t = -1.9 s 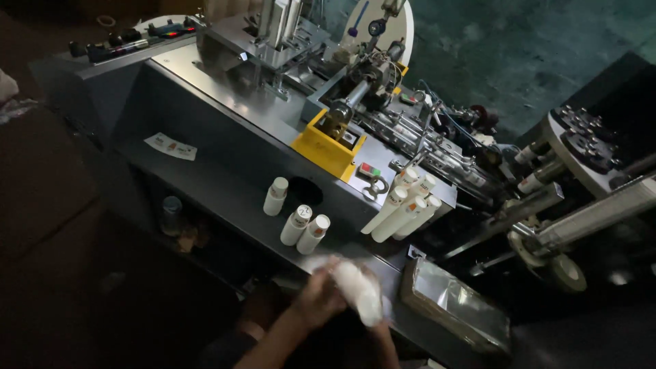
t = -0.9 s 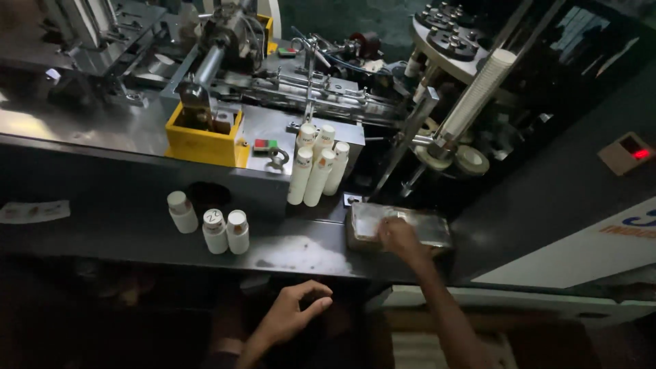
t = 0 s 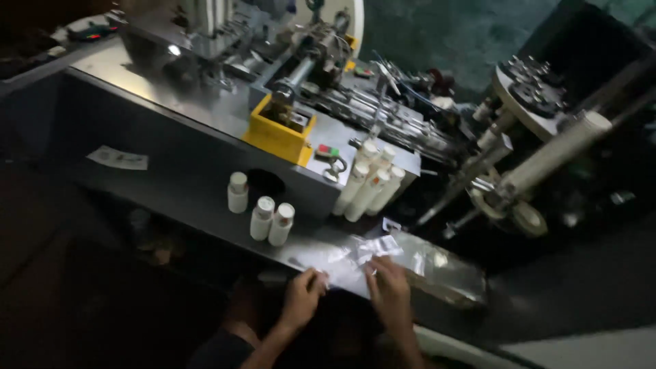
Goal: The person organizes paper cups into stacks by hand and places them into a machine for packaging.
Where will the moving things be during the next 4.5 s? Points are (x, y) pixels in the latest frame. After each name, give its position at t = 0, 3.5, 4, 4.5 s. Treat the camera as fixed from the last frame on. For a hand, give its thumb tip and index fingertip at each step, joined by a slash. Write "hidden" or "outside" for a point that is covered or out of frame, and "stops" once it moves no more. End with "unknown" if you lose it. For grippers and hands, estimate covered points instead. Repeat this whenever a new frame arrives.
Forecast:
white paper cup stack: (555, 154) hidden hidden (328, 269)
left hand: (321, 271)/(324, 280) (280, 310)/(283, 309) (258, 256)/(253, 209) (317, 292)/(309, 276)

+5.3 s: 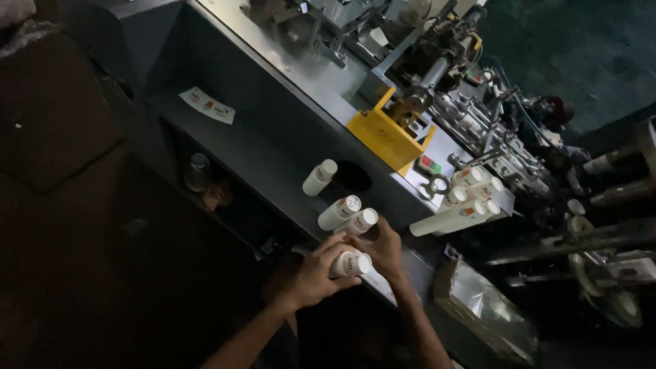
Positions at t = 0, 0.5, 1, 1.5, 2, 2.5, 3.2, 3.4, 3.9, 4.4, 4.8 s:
short white paper cup stack: (319, 178) (319, 178) (318, 188) (317, 196) (387, 273) (384, 246) (382, 245) (389, 244) (381, 248) stops
left hand: (359, 282)/(354, 250) (352, 272)/(345, 243) (351, 175)/(335, 150) (314, 216)/(308, 200) (368, 292)/(365, 259) (354, 297)/(345, 266) (377, 299)/(373, 266) (377, 297)/(370, 264) (367, 293)/(365, 264) (359, 298)/(361, 271) (361, 295)/(362, 267)
right hand: (350, 233)/(365, 213) (353, 237)/(367, 210) (359, 235)/(370, 220) (375, 259)/(390, 243) (365, 286)/(379, 259) (377, 255)/(386, 237) (384, 247)/(391, 230) (399, 247)/(402, 234) (379, 252)/(394, 232) (396, 256)/(411, 242) (375, 261)/(393, 236)

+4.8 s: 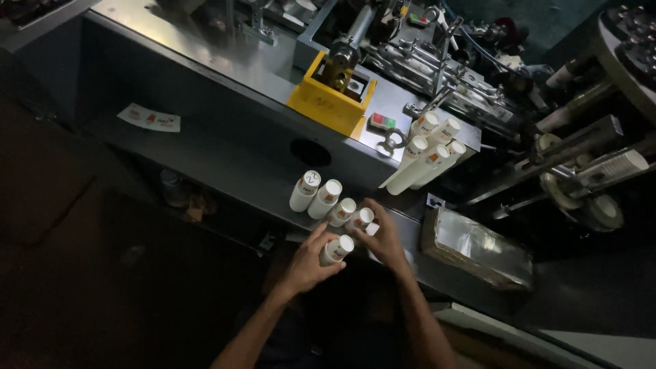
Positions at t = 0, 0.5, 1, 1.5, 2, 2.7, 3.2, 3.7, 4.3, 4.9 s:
white paper cup stack: (417, 170) (417, 170) (417, 170) (417, 170) (417, 170) (437, 244) (407, 240) (361, 221) (369, 220) (362, 220)
white paper cup stack: hidden hidden hidden hidden hidden hidden hidden (353, 263) (366, 265) (391, 241)
left hand: (345, 266)/(341, 239) (348, 277)/(344, 250) (337, 286)/(331, 258) (334, 271)/(324, 245) (364, 273)/(353, 227) (396, 254)/(402, 219) (371, 270)/(359, 251) (364, 280)/(348, 249) (377, 285)/(365, 258) (361, 270)/(356, 239)
right hand: (354, 229)/(366, 201) (372, 217)/(380, 205) (359, 237)/(363, 224) (337, 222)/(346, 206) (386, 243)/(391, 228) (438, 251)/(445, 239) (389, 260)/(393, 244) (356, 236)/(361, 217) (374, 220)/(383, 204) (373, 261)/(377, 241)

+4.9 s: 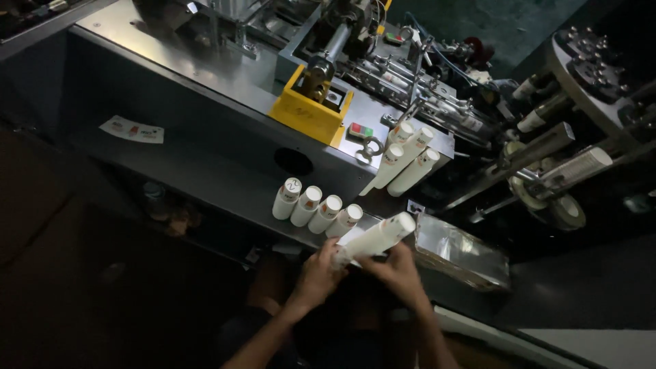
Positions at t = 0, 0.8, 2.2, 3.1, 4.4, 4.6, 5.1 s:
white paper cup stack: (382, 169) (382, 169) (423, 251) (382, 240) stops
short white paper cup stack: (576, 170) (576, 170) (576, 170) (576, 170) (496, 159) (373, 296) (387, 306)
left hand: (347, 271)/(341, 241) (370, 282)/(358, 242) (378, 287)/(369, 264) (378, 296)/(373, 253) (353, 279)/(343, 246) (366, 299)/(361, 267) (384, 325)/(379, 302)
right hand: (358, 261)/(361, 241) (372, 266)/(378, 244) (395, 267)/(399, 250) (389, 271)/(397, 257) (450, 232)/(462, 200) (377, 313)/(383, 283) (394, 315)/(401, 294)

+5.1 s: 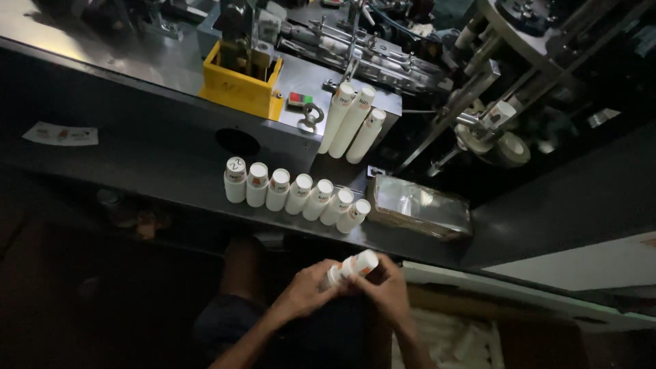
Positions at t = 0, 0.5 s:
left hand: (344, 288)/(340, 266) (352, 273)/(350, 244)
right hand: (353, 276)/(360, 256) (355, 223)/(365, 201)

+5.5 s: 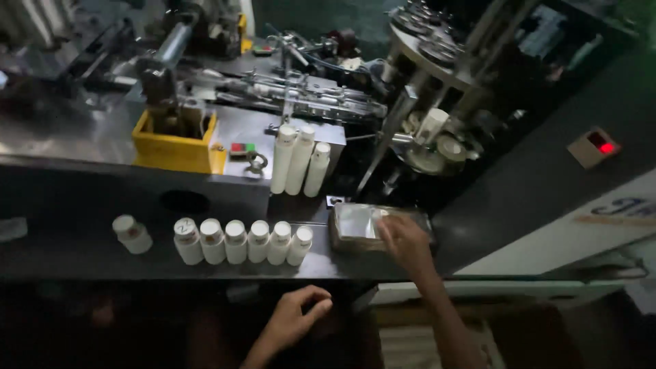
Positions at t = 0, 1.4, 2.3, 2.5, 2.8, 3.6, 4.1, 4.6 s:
white paper cup stack: (299, 246) (299, 246) (311, 229) (333, 245) (337, 260) hidden hidden hidden
clear plastic sleeve: (379, 222) hidden (307, 224) (332, 243) (340, 257) hidden hidden hidden
clear plastic sleeve: hidden hidden hidden hidden hidden (388, 225) (387, 227) (339, 289)

